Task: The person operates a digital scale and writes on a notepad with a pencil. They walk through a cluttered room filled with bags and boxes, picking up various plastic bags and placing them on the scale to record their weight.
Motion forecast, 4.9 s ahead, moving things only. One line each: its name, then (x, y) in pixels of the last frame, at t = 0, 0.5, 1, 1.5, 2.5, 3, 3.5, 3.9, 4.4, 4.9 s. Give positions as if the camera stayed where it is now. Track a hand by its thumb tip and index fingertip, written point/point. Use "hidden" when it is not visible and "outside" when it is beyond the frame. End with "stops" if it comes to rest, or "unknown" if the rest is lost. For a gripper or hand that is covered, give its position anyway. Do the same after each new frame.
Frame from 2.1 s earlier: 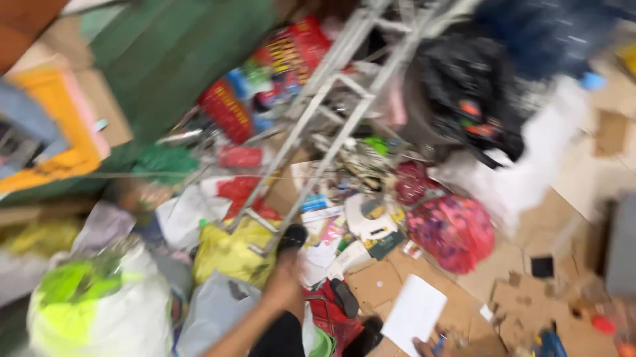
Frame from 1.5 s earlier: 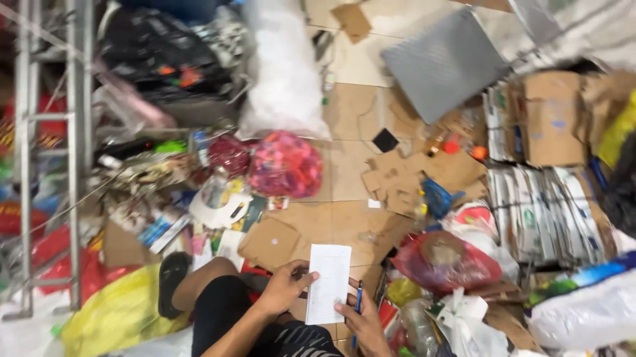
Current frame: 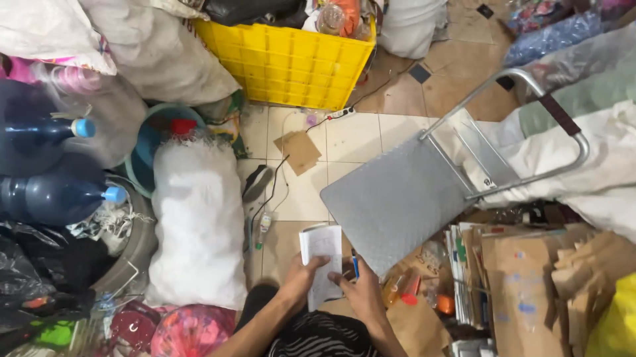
white notepad: (323, 265) (313, 124) (303, 52) (327, 20) (367, 12) (350, 10) (328, 126) (342, 249) outside outside
blue pencil: (356, 266) (350, 128) (391, 62) (404, 1) outside outside (361, 94) (310, 240) outside outside
clear bag of multicolored bottle caps: hidden outside outside outside outside outside (270, 133) (311, 279) outside outside
left hand: (324, 259)/(330, 252) (315, 119)/(325, 115) (306, 44)/(314, 48) (329, 10)/(327, 20) (369, 4)/(356, 15) (346, 1)/(338, 10) (320, 123)/(309, 125) (340, 264)/(325, 259) outside outside
right hand: (330, 274)/(339, 265) (339, 131)/(340, 137) (384, 58)/(379, 61) outside/(390, 1) outside outside (305, 115)/(294, 118) (315, 241)/(313, 257) outside outside

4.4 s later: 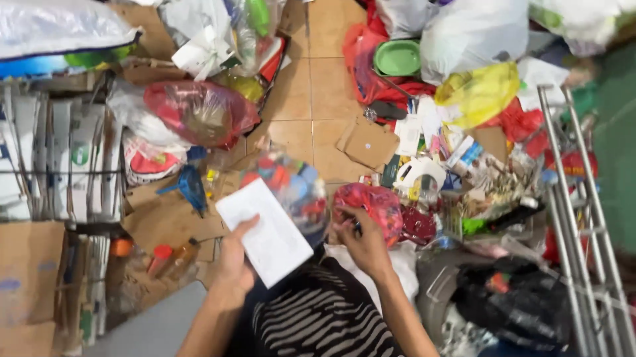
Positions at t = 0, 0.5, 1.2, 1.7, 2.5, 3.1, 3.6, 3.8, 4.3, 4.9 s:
white notepad: (263, 232) (303, 33) outside outside outside outside outside outside outside outside
blue pencil: (357, 229) (370, 31) outside outside outside outside outside outside outside outside
clear bag of multicolored bottle caps: (288, 196) (322, 2) outside outside outside outside stops
left hand: (257, 221)/(269, 214) (297, 10)/(309, 15) outside outside outside outside outside outside outside outside
right hand: (337, 229)/(339, 210) (347, 31)/(348, 23) outside outside outside outside outside outside outside outside

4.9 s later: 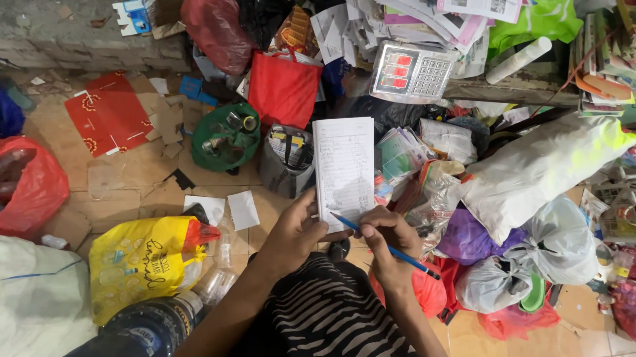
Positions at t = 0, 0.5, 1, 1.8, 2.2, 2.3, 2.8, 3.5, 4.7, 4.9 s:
blue pencil: (386, 247) (378, 259) (377, 259) (379, 262) (385, 263) (390, 264) (391, 261) (393, 253) (397, 258) (398, 261)
left hand: (328, 223)/(337, 186) (322, 223)/(332, 187) (320, 222)/(330, 187) (320, 227)/(329, 190) (328, 229)/(334, 191) (329, 229)/(335, 191) (331, 228)/(337, 191) (328, 223)/(336, 186) (339, 214)/(323, 179) (339, 215)/(322, 181)
right hand: (367, 228)/(365, 226) (344, 236)/(355, 230) (341, 238)/(351, 233) (342, 239)/(351, 236) (348, 241)/(358, 238) (350, 242)/(359, 239) (353, 238)/(363, 236) (355, 231)/(366, 231) stops

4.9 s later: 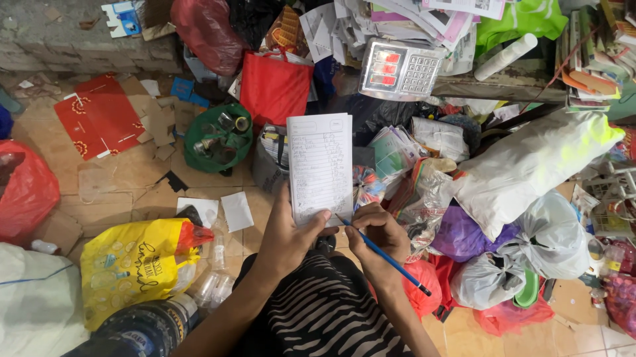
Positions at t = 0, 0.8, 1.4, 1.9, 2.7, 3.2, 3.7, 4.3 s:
white notepad: (320, 171) (324, 173) (321, 172) (325, 173) (330, 198) (340, 202) (367, 202) (493, 356)
blue pencil: (386, 256) (384, 258) (386, 257) (392, 260) (375, 195) (381, 203) (386, 210) outside
clear bag of multicolored bottle caps: (366, 186) (366, 186) (366, 186) (366, 186) (366, 186) (359, 187) (381, 192) (473, 354)
left hand: (326, 211)/(310, 178) (328, 215)/(311, 179) (327, 214)/(310, 180) (332, 215)/(315, 182) (333, 211)/(328, 206) (345, 209)/(339, 213) (369, 215)/(364, 212) (435, 272)/(428, 270)
right hand: (347, 229)/(358, 226) (348, 231)/(357, 228) (349, 230)/(358, 228) (355, 230)/(363, 228) (370, 201)/(366, 201) (356, 189)/(362, 183) (390, 210)/(381, 212) outside

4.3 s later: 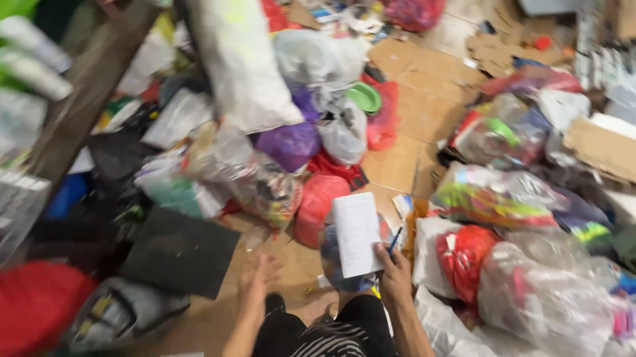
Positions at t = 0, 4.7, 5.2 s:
white notepad: (358, 234) hidden outside
blue pencil: (394, 244) hidden outside
clear bag of multicolored bottle caps: (348, 256) hidden outside
left hand: (262, 257)/(265, 254) outside outside

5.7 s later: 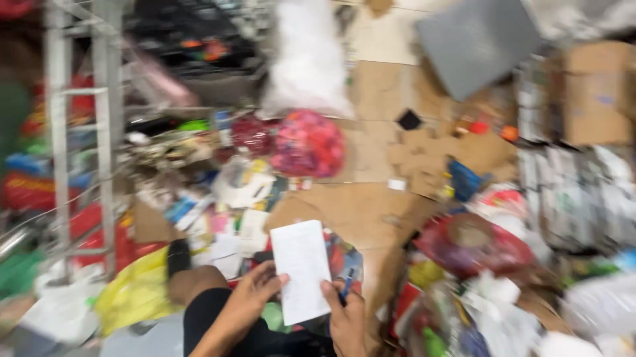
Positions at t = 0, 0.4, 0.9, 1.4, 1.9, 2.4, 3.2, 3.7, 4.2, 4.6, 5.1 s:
white notepad: (302, 272) (387, 231) (441, 114) outside outside outside outside outside outside outside outside
blue pencil: (345, 291) (489, 286) (583, 186) (626, 44) outside outside outside outside outside outside outside
clear bag of multicolored bottle caps: (336, 268) (447, 267) (523, 177) (565, 59) outside outside outside outside stops
left hand: (283, 278)/(289, 268) (373, 235)/(376, 224) (444, 104)/(435, 103) outside outside outside outside outside outside outside outside
right hand: (327, 287)/(324, 292) (475, 276)/(465, 277) (568, 177)/(562, 180) (609, 37)/(601, 45) outside outside outside outside outside outside outside

